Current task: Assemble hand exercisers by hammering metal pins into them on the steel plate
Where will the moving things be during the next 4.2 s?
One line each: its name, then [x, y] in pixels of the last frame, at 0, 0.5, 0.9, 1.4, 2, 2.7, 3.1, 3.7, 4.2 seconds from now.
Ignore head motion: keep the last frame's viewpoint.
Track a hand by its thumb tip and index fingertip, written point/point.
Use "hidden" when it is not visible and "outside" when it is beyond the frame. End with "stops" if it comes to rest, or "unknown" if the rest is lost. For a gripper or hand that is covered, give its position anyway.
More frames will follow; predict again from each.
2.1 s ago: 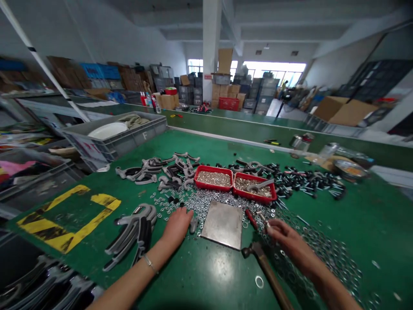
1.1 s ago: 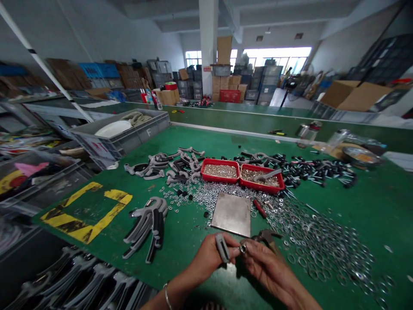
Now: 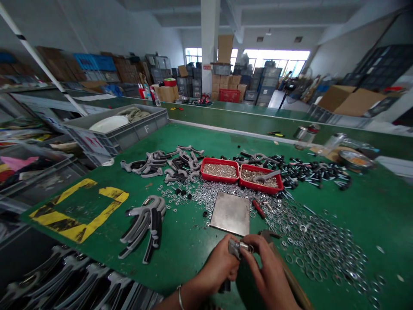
short grey and black exerciser handle: [233, 252] [227, 235] [245, 261] [218, 230] [232, 230] [232, 226] [234, 230] [239, 240] [234, 236]
steel coil spring: [245, 246] [256, 241] [249, 243] [219, 215] [227, 216] [225, 208] [225, 207] [229, 214] [227, 212]
bolt with black knob: hidden hidden hidden hidden hidden [285, 192] [278, 199] [251, 228] [246, 231]
left hand: [249, 256]/[239, 247] [231, 243]/[228, 229] [248, 270]/[245, 252] [226, 220]/[222, 227] [234, 218]/[235, 218] [234, 212]/[235, 219] [232, 209]/[234, 215] [236, 215]/[241, 218] [237, 216]/[237, 218]
right hand: [244, 249]/[243, 245] [253, 244]/[253, 241] [247, 244]/[246, 244] [256, 215]/[256, 219] [244, 225]/[237, 230] [279, 190]/[278, 189] [282, 198]/[280, 195] [256, 234]/[252, 225] [251, 239]/[247, 233]

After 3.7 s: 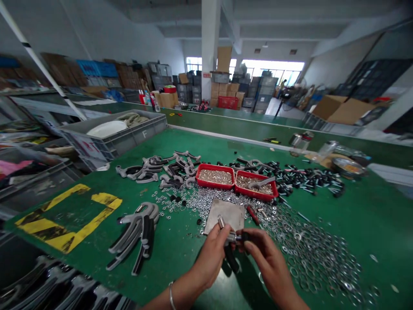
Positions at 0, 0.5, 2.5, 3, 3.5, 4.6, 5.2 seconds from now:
short grey and black exerciser handle: [230, 250] [225, 245] [222, 252] [226, 246] [235, 248] [225, 211] [222, 219]
steel coil spring: [221, 222] [219, 220] [216, 237] [221, 227] [233, 242] hidden [234, 214]
bolt with black knob: [243, 237] [237, 240] [228, 251] [235, 248] [241, 246] hidden [228, 226]
left hand: [228, 223]/[233, 227] [228, 224]/[229, 226] [223, 241]/[224, 242] [228, 234]/[230, 234] [235, 237]/[237, 237] [242, 212]/[243, 213] [229, 208]/[229, 210]
right hand: [247, 243]/[243, 234] [242, 248]/[238, 242] [230, 251]/[225, 271] unknown

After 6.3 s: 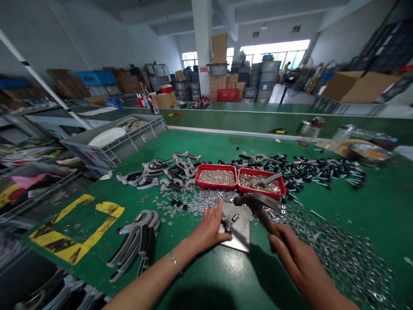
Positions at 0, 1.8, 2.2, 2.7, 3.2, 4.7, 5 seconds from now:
short grey and black exerciser handle: [226, 225] [231, 263] [243, 283] [242, 291] [240, 296] [232, 235] [232, 235]
long hooked grey exerciser handle: [269, 180] [241, 282] [214, 282] [221, 283] [217, 284] [223, 218] [223, 218]
steel coil spring: [236, 218] hidden [244, 250] [243, 260] [242, 270] [239, 217] [239, 217]
bolt with black knob: [228, 232] hidden hidden hidden hidden [245, 235] [245, 235]
wooden-handled claw hammer: [267, 222] [272, 241] stops
right hand: [268, 240]/[264, 235] [255, 245]/[241, 254] [237, 267]/[239, 270] [237, 274]/[234, 272] [234, 288]/[230, 285] [258, 181]/[257, 182] [259, 179]/[260, 179]

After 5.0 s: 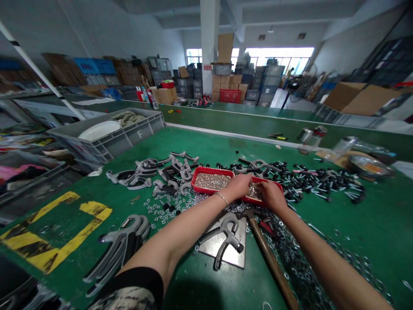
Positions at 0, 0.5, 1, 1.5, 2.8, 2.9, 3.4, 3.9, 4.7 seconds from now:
short grey and black exerciser handle: [226, 245] [226, 245] [226, 245] [227, 246] [230, 244] [231, 244] [231, 251] [234, 250] [230, 250]
long hooked grey exerciser handle: [217, 231] [217, 231] [217, 231] [223, 226] [224, 229] [225, 229] [218, 239] stops
steel coil spring: [234, 227] [234, 227] [234, 227] [235, 228] hidden hidden [225, 224] [223, 222] [223, 221]
wooden-handled claw hammer: [267, 251] [267, 251] [267, 251] [265, 243] [255, 239] [263, 240] [275, 272] stops
red-handled awl: [268, 229] [268, 229] [268, 229] [268, 229] [268, 229] [268, 229] [265, 227] [267, 218] [236, 220]
left hand: [247, 185]/[252, 183] [224, 226]/[223, 230] [213, 223]/[214, 223] [227, 225]/[223, 229] [228, 247]/[219, 214] [228, 246]/[221, 213] [210, 232]/[213, 219] [223, 247]/[222, 229] [224, 247]/[221, 229]
right hand: [258, 187]/[259, 187] [256, 205]/[251, 204] [243, 220]/[243, 224] [252, 232]/[256, 230] [257, 248]/[257, 252] [263, 250]/[261, 253] [274, 236]/[275, 236] [255, 220]/[255, 222] [226, 220]/[231, 221]

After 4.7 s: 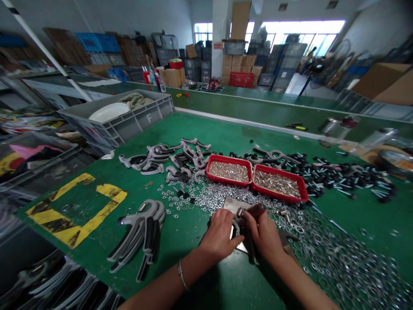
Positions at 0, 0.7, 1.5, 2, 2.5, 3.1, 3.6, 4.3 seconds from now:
short grey and black exerciser handle: [248, 241] [234, 236] stops
long hooked grey exerciser handle: [234, 228] [250, 237] stops
red-handled awl: [254, 212] [257, 202] stops
left hand: [242, 238]/[238, 220] [236, 192]/[237, 193] [227, 174]/[225, 168] [228, 170]/[226, 169] [239, 219]/[238, 219] [245, 225]/[242, 223] [223, 177]/[226, 179] [228, 171]/[225, 165]
right hand: [246, 212]/[250, 212] [276, 193]/[275, 193] [241, 176]/[242, 169] [240, 176]/[241, 170] [240, 173]/[241, 168] [261, 219]/[260, 225] [245, 224]/[243, 225] [298, 275]/[309, 281]

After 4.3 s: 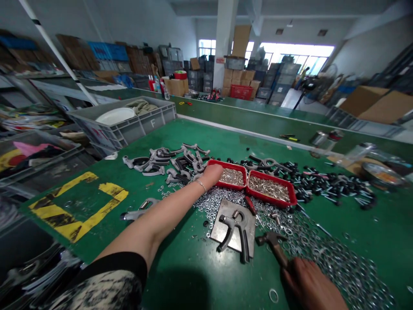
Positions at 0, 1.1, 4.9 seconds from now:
left hand: [225, 175]/[222, 170] [238, 207]/[240, 211] [167, 185]/[172, 179]
right hand: [286, 273]/[295, 279] [289, 257]/[276, 270] [306, 247]/[300, 243]

